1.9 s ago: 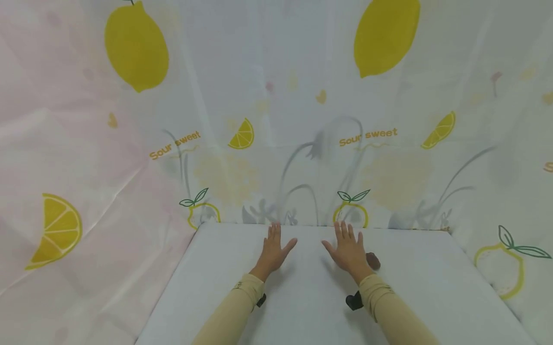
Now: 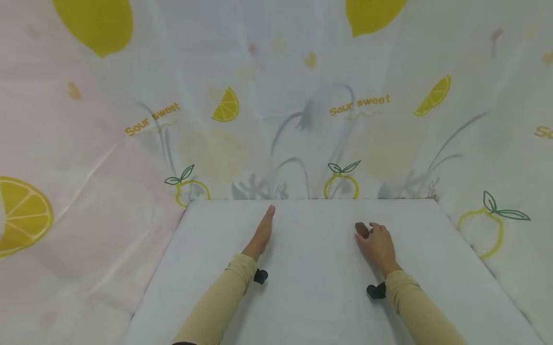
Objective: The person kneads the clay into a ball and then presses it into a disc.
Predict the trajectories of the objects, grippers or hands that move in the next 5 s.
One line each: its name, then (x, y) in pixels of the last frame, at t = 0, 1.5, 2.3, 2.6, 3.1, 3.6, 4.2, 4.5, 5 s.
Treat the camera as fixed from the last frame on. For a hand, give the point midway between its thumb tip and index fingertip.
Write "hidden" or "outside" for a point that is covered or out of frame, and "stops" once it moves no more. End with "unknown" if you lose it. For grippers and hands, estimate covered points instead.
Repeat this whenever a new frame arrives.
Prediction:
brown clay lump: (362, 230) (304, 225) (289, 231) (291, 230) (292, 230) (288, 232) (288, 230) (287, 228) (289, 225)
left hand: (268, 207) (273, 204) (275, 203) (278, 203) (283, 205) (282, 203) (284, 203) (285, 201) (279, 195)
right hand: (360, 231) (303, 228) (286, 235) (288, 232) (283, 228) (288, 215) (288, 209) (287, 198) (290, 200)

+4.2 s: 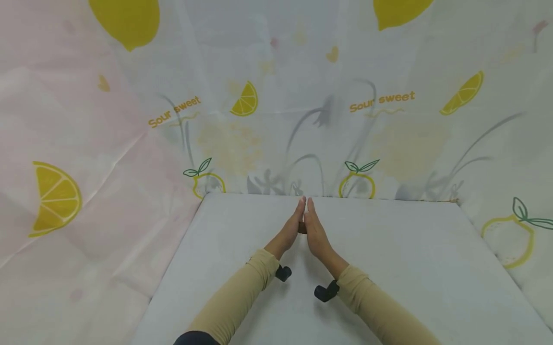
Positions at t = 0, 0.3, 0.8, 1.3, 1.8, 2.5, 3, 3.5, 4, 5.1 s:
left hand: (300, 199) (300, 198) (294, 191) (294, 195) (300, 192) (296, 193) (292, 189) (292, 188) (302, 190) (295, 185)
right hand: (303, 206) (303, 195) (305, 197) (300, 206) (303, 192) (309, 191) (306, 198) (298, 199) (303, 185) (300, 192)

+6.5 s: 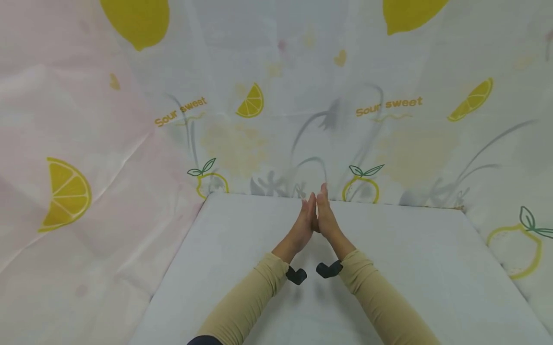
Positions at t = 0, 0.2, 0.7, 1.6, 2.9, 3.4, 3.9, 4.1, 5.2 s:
right hand: (318, 189) (315, 193) (312, 200) (312, 187) (305, 197) (306, 187) (319, 181) (320, 184) (308, 181)

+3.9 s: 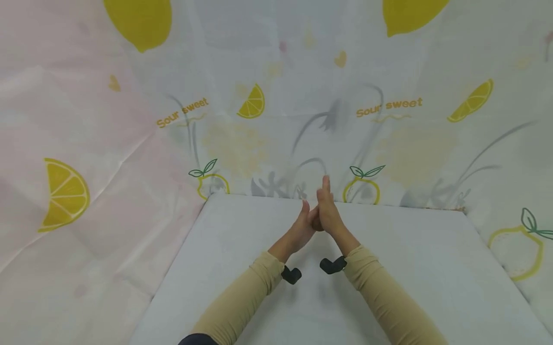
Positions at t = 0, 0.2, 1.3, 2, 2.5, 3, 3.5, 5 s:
left hand: (313, 198) (309, 194) (308, 195) (309, 195) (301, 189) (304, 193) (317, 202) (314, 198)
right hand: (319, 182) (320, 185) (308, 181) (322, 181) (311, 192) (307, 190) (320, 174) (322, 179)

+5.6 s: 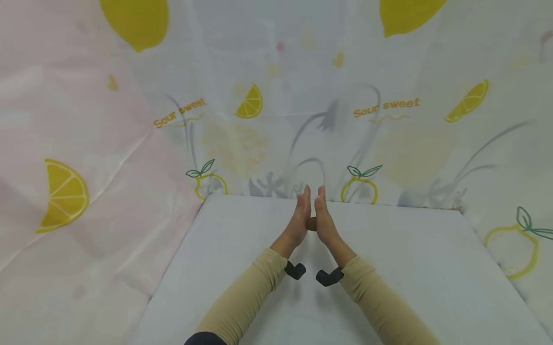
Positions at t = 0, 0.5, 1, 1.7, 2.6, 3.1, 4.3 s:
left hand: (300, 189) (298, 189) (311, 197) (302, 189) (313, 197) (311, 195) (306, 196)
right hand: (317, 193) (306, 195) (317, 181) (316, 193) (315, 184) (326, 180) (314, 191)

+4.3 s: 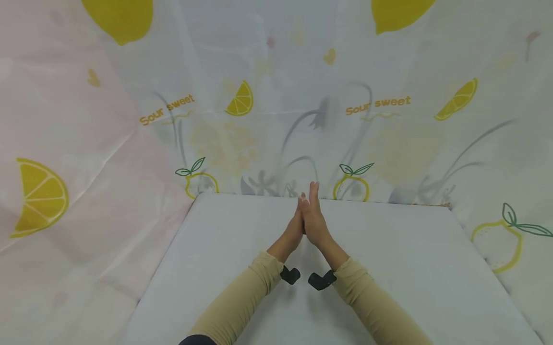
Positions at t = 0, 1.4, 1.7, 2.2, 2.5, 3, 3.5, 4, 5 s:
brown clay lump: hidden (303, 229) (306, 228) (310, 226) (315, 225) (306, 228) (308, 228) (310, 229) (305, 227)
right hand: (307, 190) (306, 203) (304, 197) (313, 182) (319, 184) (309, 201) (303, 198) (315, 188) (308, 200)

